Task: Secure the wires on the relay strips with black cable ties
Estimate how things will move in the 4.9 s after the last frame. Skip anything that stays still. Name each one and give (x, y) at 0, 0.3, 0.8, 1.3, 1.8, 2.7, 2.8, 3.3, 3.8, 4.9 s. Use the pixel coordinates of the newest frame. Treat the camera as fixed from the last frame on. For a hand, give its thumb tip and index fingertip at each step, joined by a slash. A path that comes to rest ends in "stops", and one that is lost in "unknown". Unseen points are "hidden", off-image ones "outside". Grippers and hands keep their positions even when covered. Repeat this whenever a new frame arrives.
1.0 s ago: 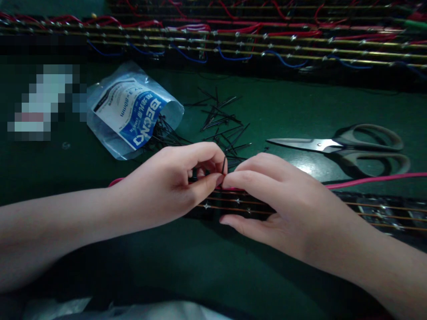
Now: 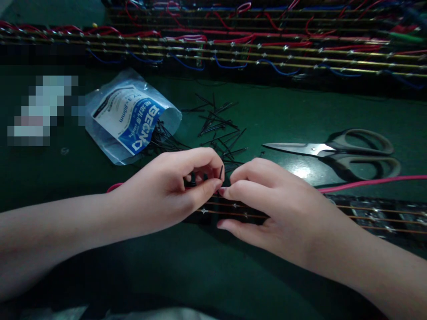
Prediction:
black cable tie: (221, 180) (218, 180) (220, 180) (217, 180) (214, 188) (217, 189) (217, 189) (219, 188) (219, 188) hidden
left hand: (219, 181)/(220, 188) (218, 177)/(218, 189) (220, 178)/(220, 188) (218, 172)/(218, 176) (206, 175)/(209, 183) (203, 167)/(206, 171) (195, 172)/(204, 182) (194, 176)/(206, 195) (195, 178)/(205, 191) (210, 188)/(214, 203)
right hand: (224, 214)/(225, 203) (224, 214)/(225, 203) (225, 214)/(226, 204) (224, 213)/(228, 206) (223, 216)/(226, 203) (224, 215)/(221, 197) (224, 216)/(222, 198) (224, 214)/(224, 194) (224, 214)/(224, 194) (243, 162)/(237, 171)

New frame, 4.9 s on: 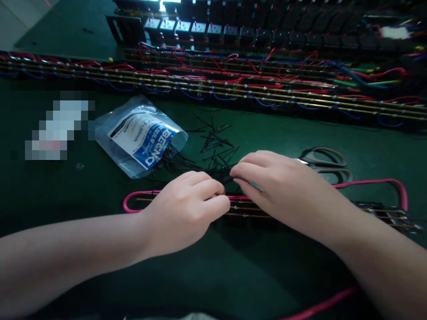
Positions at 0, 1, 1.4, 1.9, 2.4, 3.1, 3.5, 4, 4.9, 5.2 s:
relay strip with brass rails and red wire: (270, 212) (269, 212) (271, 210) (271, 207) (270, 207) (270, 206) (269, 208) (269, 208) (253, 212) (253, 212)
black cable tie: hidden (224, 168) (232, 158) (260, 186) (259, 184) (255, 190) (255, 191) (259, 185) (269, 190) (266, 190)
left hand: (216, 196)/(219, 209) (215, 194)/(218, 209) (212, 192)/(216, 205) (216, 192)/(215, 204) (217, 193)/(220, 202) (232, 220)/(235, 195) (230, 211)/(230, 194) (233, 219)/(228, 193) (225, 216)/(224, 206) (220, 215)/(221, 206)
right hand: (239, 175)/(235, 182) (229, 167)/(223, 170) (233, 160)/(224, 158) (255, 180)/(261, 178) (248, 190)/(252, 190) (247, 196)/(248, 200) (247, 196)/(247, 201) (246, 195)/(252, 199) (256, 193)/(257, 192) (256, 191)/(257, 195)

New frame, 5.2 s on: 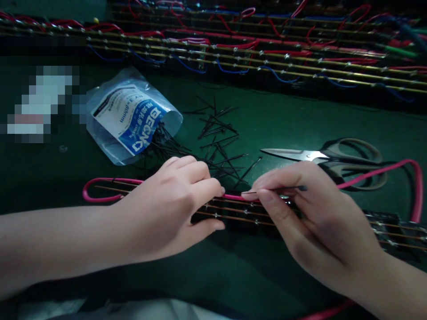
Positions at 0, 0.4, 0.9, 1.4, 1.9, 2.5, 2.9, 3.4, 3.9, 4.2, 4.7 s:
black cable tie: (274, 190) (266, 197) (249, 228) (245, 217) (244, 219) (240, 216) (239, 223) (236, 217) stops
left hand: (214, 213)/(216, 203) (215, 211)/(225, 198) (217, 212)/(226, 202) (217, 210)/(229, 199) (216, 211)/(229, 198) (219, 212)/(219, 200) (218, 211)/(220, 199) (216, 209)/(217, 195) (220, 213)/(228, 191) (221, 213)/(228, 199) (222, 218)/(235, 197)
right hand: (260, 190)/(261, 196) (255, 194)/(249, 200) (240, 216)/(239, 229) (242, 213)/(236, 221) (242, 217)/(229, 220) (246, 210)/(237, 222) (243, 217)/(239, 232) (238, 210)/(241, 226) (238, 207)/(240, 224) (240, 211)/(244, 227) (242, 210)/(241, 225)

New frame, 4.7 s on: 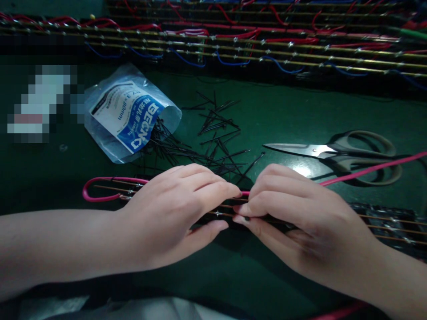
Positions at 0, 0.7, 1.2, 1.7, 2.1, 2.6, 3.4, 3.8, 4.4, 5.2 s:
black cable tie: (241, 213) (239, 207) (241, 201) (243, 196) (244, 196) (246, 195) (243, 194) (243, 194) (252, 196) (248, 196)
left hand: (223, 215)/(237, 194) (222, 216)/(238, 164) (220, 212)/(239, 184) (220, 213)/(240, 190) (220, 213)/(242, 190) (220, 211)/(245, 188) (222, 211)/(242, 186) (223, 213)/(239, 189) (223, 213)/(244, 195) (224, 213)/(239, 196)
right hand: (244, 208)/(244, 223) (240, 203)/(238, 214) (240, 202)/(240, 214) (242, 195)/(242, 204) (243, 197)/(245, 207) (245, 193)/(245, 204) (244, 194)/(244, 203) (244, 194)/(243, 203) (248, 194)/(246, 199) (254, 197)/(246, 206)

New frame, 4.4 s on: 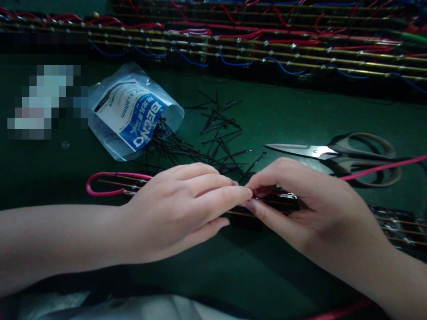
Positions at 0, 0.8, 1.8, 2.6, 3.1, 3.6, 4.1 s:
black cable tie: (254, 195) (249, 195) (247, 191) (244, 188) (236, 184) (241, 186) (237, 183)
left hand: (225, 212)/(246, 194) (226, 211)/(241, 195) (225, 207)/(234, 188) (224, 211)/(231, 202) (232, 238)/(240, 207) (242, 244)/(250, 211) (242, 239)/(250, 212)
right hand: (249, 193)/(247, 198) (256, 196)/(248, 205) (260, 188)/(263, 201) (250, 182)/(252, 186) (237, 175)/(247, 179) (239, 171)/(250, 175) (232, 186)/(235, 172)

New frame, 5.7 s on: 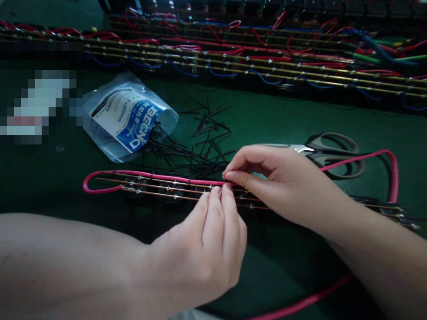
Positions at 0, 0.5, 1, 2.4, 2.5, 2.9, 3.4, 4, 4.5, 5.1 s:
left hand: (235, 226)/(237, 200) (236, 230)/(237, 201) (239, 231)/(239, 202) (241, 231)/(237, 202) (240, 230)/(238, 203) (238, 225)/(240, 205) (239, 218)/(238, 203) (240, 226)/(237, 206) (239, 217)/(232, 207) (239, 219)/(234, 205)
right hand: (225, 173)/(228, 182) (228, 169)/(231, 180) (224, 169)/(224, 176) (226, 167)/(232, 176) (228, 166)/(232, 176) (235, 166)/(235, 178) (230, 168)/(230, 179) (229, 167)/(228, 175) (236, 163)/(235, 174) (224, 174)/(225, 180)

